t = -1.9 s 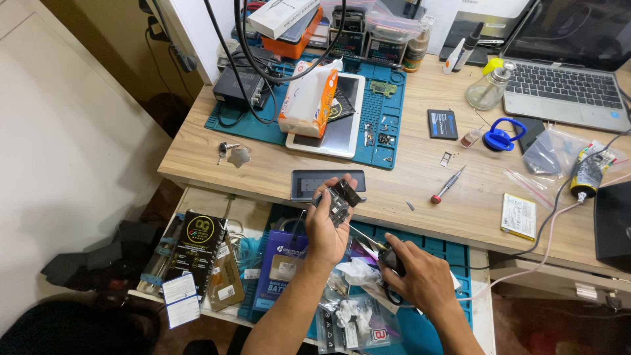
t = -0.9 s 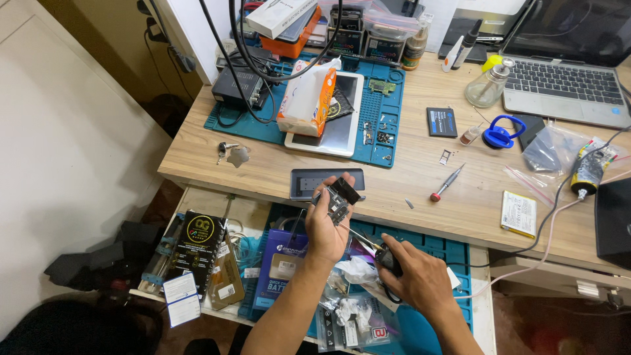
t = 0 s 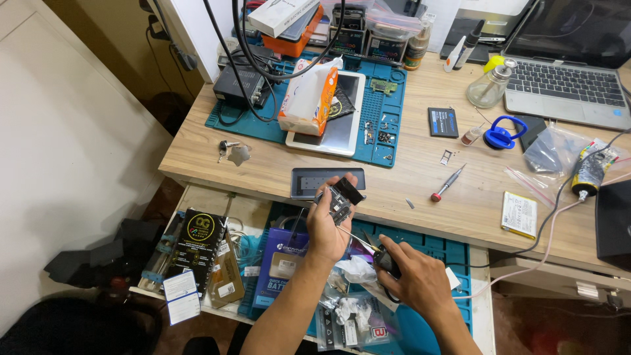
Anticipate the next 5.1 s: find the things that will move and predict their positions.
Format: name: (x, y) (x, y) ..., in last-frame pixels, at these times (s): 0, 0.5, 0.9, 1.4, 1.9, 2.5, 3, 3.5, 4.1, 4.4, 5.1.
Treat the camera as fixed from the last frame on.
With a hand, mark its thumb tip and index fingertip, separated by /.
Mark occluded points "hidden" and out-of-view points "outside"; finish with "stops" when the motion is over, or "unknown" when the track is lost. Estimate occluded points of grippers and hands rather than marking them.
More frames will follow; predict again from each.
black phone frame with circuit parts: (339, 200) (336, 200) (340, 201) (349, 206) (352, 206) (405, 223) (385, 219) (374, 206) stops
black rotary tool with long metal rod: (387, 263) (389, 262) (390, 260) (400, 256) (404, 255) (438, 257) (450, 250) (418, 251) stops
left hand: (327, 190)/(336, 181) (320, 189)/(330, 180) (317, 187)/(336, 180) (326, 187)/(351, 185) (328, 189)/(352, 184) (390, 223)/(395, 217) (393, 226)/(377, 199) (376, 214)/(367, 187) stops
right hand: (378, 267)/(382, 238) (378, 267)/(384, 236) (380, 266)/(386, 234) (389, 262)/(397, 230) (386, 261)/(395, 229) (431, 245)/(426, 223) (440, 237)/(448, 212) (407, 255)/(418, 236) (402, 255)/(414, 235) stops

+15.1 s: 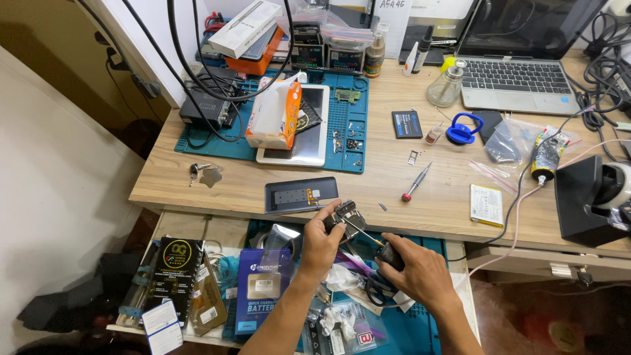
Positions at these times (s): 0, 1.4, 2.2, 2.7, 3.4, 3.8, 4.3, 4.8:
black phone frame with circuit parts: (344, 220) (344, 220) (350, 224) (366, 237) (371, 241) (370, 241) (371, 243) (364, 235)
black rotary tool with long metal rod: (390, 256) (399, 251) (400, 247) (401, 255) (407, 255) stops
left hand: (344, 223)/(342, 199) (344, 223)/(340, 199) (348, 221)/(347, 204) (358, 232)/(366, 216) (355, 229)/(365, 221) (354, 225)/(364, 222) (366, 236)/(362, 218) (358, 229)/(347, 222)
right hand: (379, 262)/(384, 236) (387, 256)/(395, 235) (385, 251)/(392, 229) (382, 247)/(390, 227) (394, 238)/(400, 222) (395, 238)/(401, 221) (396, 239)/(403, 222) (391, 241)/(398, 222)

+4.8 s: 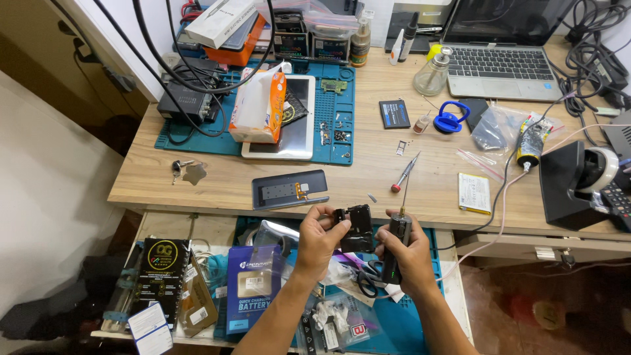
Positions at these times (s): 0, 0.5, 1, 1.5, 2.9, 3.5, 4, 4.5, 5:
black phone frame with circuit parts: (354, 228) (347, 223) (340, 249) (340, 250) (384, 218) (342, 221) (329, 212) (333, 215) (333, 215)
black rotary tool with long metal rod: (397, 247) (404, 245) (411, 261) (421, 265) (417, 229) (391, 229) (370, 241) stops
left hand: (348, 222)/(336, 215) (340, 213)/(346, 209) (349, 236)/(349, 237) (343, 249)/(344, 250) (353, 237)/(351, 240) (337, 210)/(348, 198) (302, 200)/(328, 186) (307, 201)/(331, 189) (307, 202)/(333, 190)
right hand: (381, 233)/(388, 213) (383, 256)/(394, 223) (395, 273)/(397, 234) (406, 279)/(400, 237) (397, 219)/(405, 192) (374, 222)/(383, 197) (357, 248)/(366, 221) stops

